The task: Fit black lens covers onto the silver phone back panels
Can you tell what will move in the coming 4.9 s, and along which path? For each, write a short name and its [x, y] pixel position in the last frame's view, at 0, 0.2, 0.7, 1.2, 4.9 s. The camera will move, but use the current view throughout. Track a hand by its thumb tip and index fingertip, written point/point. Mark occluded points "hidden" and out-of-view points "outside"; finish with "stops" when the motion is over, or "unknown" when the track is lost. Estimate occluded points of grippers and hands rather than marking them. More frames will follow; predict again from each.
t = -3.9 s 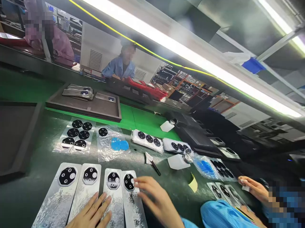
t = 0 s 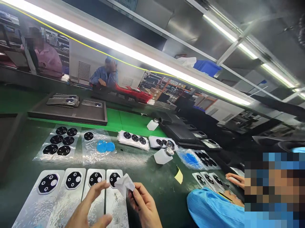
white cleaning wipe: [124, 184] [119, 194] [115, 200] [115, 204] hidden
slim black hand tool: [132, 197] [129, 208] [127, 213] [126, 217] hidden
left hand: [110, 208]/[107, 181] [120, 197]/[120, 188] [99, 195]/[107, 198] [103, 198]/[113, 203] unknown
right hand: [134, 188]/[128, 190] [129, 203]/[126, 190] [129, 211]/[125, 198] [123, 217]/[123, 196] [174, 148]/[175, 147]

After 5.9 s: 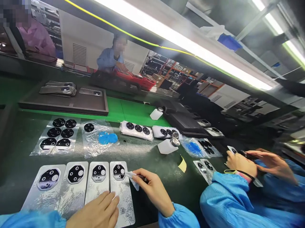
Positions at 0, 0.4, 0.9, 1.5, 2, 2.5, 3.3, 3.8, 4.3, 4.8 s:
white cleaning wipe: [132, 178] [126, 177] [124, 178] stops
slim black hand tool: [142, 179] [136, 182] hidden hidden hidden hidden hidden hidden hidden hidden
right hand: [133, 174]/[131, 176] [129, 177]/[125, 178] stops

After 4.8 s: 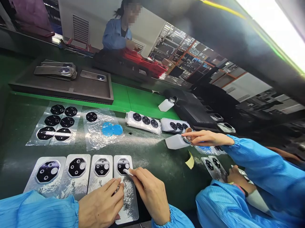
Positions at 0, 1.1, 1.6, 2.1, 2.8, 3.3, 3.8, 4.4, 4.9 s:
white cleaning wipe: [127, 172] [124, 168] [123, 168] [124, 168] [124, 169] [124, 167] [123, 169] [107, 175] [104, 175]
left hand: [123, 213]/[123, 193] [123, 214]/[123, 194] [124, 214]/[123, 194] [123, 215]/[123, 194] [123, 214]/[123, 194] [123, 215]/[123, 194] [124, 215]/[123, 193] [107, 213]/[110, 198] [108, 213]/[110, 200]
right hand: [135, 174]/[130, 176] [129, 171]/[123, 173] [129, 171]/[120, 172] [129, 170]/[122, 171] [131, 169]/[125, 170] [130, 168]/[126, 171] [130, 169]/[125, 171] [113, 175]/[108, 177] [110, 175]/[107, 177]

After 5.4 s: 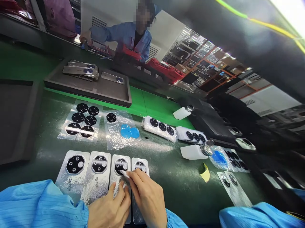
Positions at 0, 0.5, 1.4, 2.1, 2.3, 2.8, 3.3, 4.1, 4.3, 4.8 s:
white cleaning wipe: [124, 174] [125, 173] [125, 173] [122, 168] stops
right hand: [132, 176]/[127, 176] [133, 176]/[127, 176] [133, 177]/[127, 176] [130, 170]/[124, 170] stops

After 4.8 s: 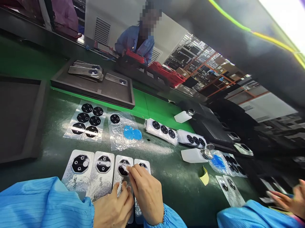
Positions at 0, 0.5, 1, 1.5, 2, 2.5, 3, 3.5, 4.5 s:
white cleaning wipe: [125, 168] [124, 167] [125, 169] [124, 167] [122, 175] [107, 172] [104, 173] stops
left hand: [132, 211]/[131, 199] [131, 212]/[131, 199] [131, 211]/[132, 198] [131, 211]/[132, 198] [123, 218]/[123, 203] [111, 214]/[117, 198] [112, 216]/[117, 199] stops
right hand: [132, 171]/[127, 172] [132, 170]/[127, 172] [132, 170]/[127, 171] [133, 169]/[126, 169] [129, 178]/[123, 176] [114, 173]/[109, 173] [111, 173]/[108, 175] stops

